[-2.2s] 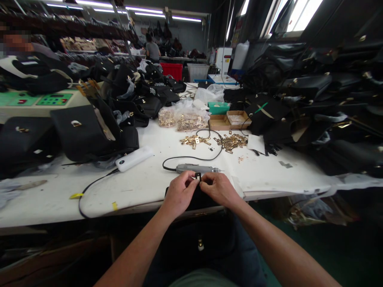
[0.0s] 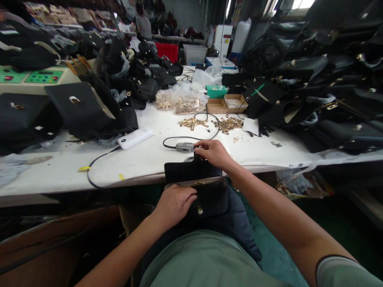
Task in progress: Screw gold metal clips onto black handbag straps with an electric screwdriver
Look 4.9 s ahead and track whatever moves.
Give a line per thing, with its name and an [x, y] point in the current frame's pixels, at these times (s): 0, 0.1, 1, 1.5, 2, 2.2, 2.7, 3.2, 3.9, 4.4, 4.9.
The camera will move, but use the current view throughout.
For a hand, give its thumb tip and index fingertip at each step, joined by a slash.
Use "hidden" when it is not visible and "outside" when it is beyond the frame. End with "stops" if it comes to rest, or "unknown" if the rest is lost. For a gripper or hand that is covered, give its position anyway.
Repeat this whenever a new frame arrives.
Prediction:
black handbag with gold clasp: [197, 191] [198, 195] [193, 206] [194, 214] [194, 203] [194, 203] [194, 200] [193, 195] [203, 179] [201, 178] [197, 191]
left hand: [195, 198]/[197, 197] [196, 196]/[198, 199] [192, 187]/[193, 173] [193, 205]/[191, 198] [187, 173]/[190, 169] [188, 173]/[195, 166] [189, 173]/[195, 166] [192, 173]/[195, 166] [191, 169]/[195, 164] [189, 171]/[194, 164] [193, 171]/[195, 165]
right hand: [195, 151]/[193, 149] [194, 151]/[192, 149] [193, 172]/[189, 171] [195, 186]/[190, 187] [193, 161]/[191, 160] [193, 161]/[190, 160] [193, 159]/[193, 157] [196, 159]/[193, 160] [210, 148]/[207, 147] [225, 131]/[225, 132] [219, 136]/[218, 137]

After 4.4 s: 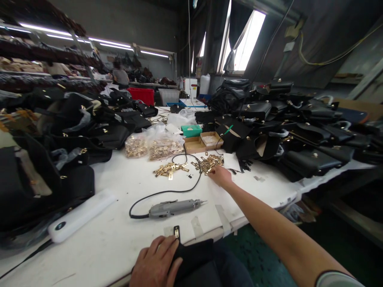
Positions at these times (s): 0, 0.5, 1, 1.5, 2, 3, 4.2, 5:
black handbag with gold clasp: [191, 267] outside outside outside outside outside [195, 265] [197, 265]
thin gold clip frame: hidden [200, 191] [178, 233] [179, 238] [179, 239] [178, 233] [179, 230] [180, 228]
grey electric screwdriver: [176, 207] [176, 207] [176, 207] [176, 207] [176, 207] [176, 207] [225, 162] [232, 162]
left hand: [173, 257]/[179, 241] [177, 259]/[181, 243] [179, 263]/[181, 249] [180, 262]/[182, 248] [180, 261]/[182, 245] [179, 257]/[181, 240] [175, 253]/[181, 236] [183, 255]/[184, 234]
right hand: [210, 175]/[210, 175] [205, 190]/[204, 189] [181, 225]/[177, 227] [179, 228]/[175, 231] [179, 228]/[179, 232] [182, 238]/[177, 230] [228, 169]/[225, 168] [221, 159]/[223, 164]

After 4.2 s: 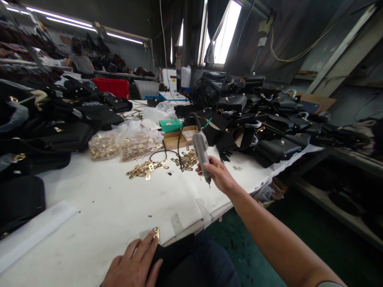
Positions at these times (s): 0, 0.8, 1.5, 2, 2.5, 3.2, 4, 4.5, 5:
black handbag with gold clasp: [175, 265] [176, 266] outside outside outside stops
grey electric screwdriver: [202, 156] [210, 156] [185, 189] [174, 200] stops
left hand: [152, 258]/[159, 239] [160, 259]/[161, 237] [164, 255]/[161, 240] [160, 254]/[161, 241] stops
right hand: [204, 163]/[202, 163] [200, 154]/[202, 159] [176, 180]/[180, 187] [163, 194]/[169, 200] [160, 197]/[168, 204] [162, 197]/[168, 205] [162, 199]/[168, 208] stops

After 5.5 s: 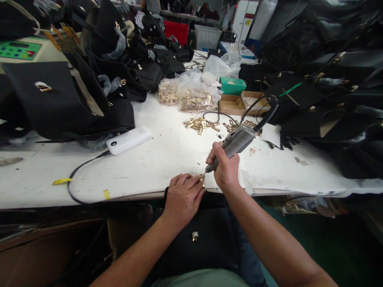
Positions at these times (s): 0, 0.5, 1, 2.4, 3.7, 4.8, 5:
black handbag with gold clasp: [197, 231] [196, 231] [196, 230] [207, 212] [196, 236] stops
grey electric screwdriver: [231, 147] [222, 147] [212, 150] [324, 135] [232, 156] [228, 159] [229, 159]
right hand: [215, 144]/[215, 152] [205, 148]/[205, 156] [196, 158]/[201, 163] [312, 125]/[304, 136] [223, 147]/[221, 154] [218, 151]/[217, 160] [218, 152]/[217, 161]

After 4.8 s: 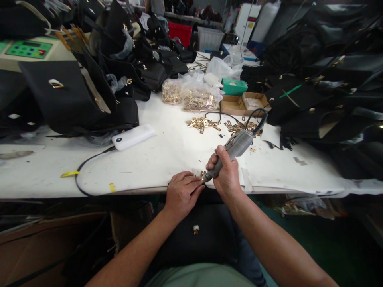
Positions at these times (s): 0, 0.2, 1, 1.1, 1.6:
grey electric screwdriver: [229, 155] [230, 155] [227, 150] [226, 150] [217, 159]
right hand: [219, 147]/[218, 156] [219, 148]/[218, 157] [214, 147]/[213, 155] [212, 149]/[211, 156] [198, 164]/[204, 171]

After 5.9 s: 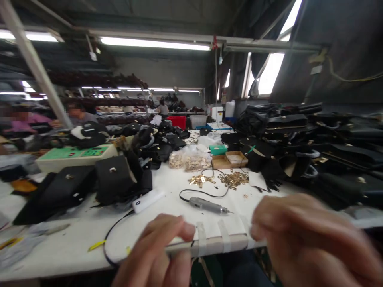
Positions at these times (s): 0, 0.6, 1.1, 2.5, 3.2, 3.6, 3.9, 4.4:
black handbag with beige lining: [139, 171] [133, 168] [136, 158] [198, 274] [196, 258] [198, 252] stops

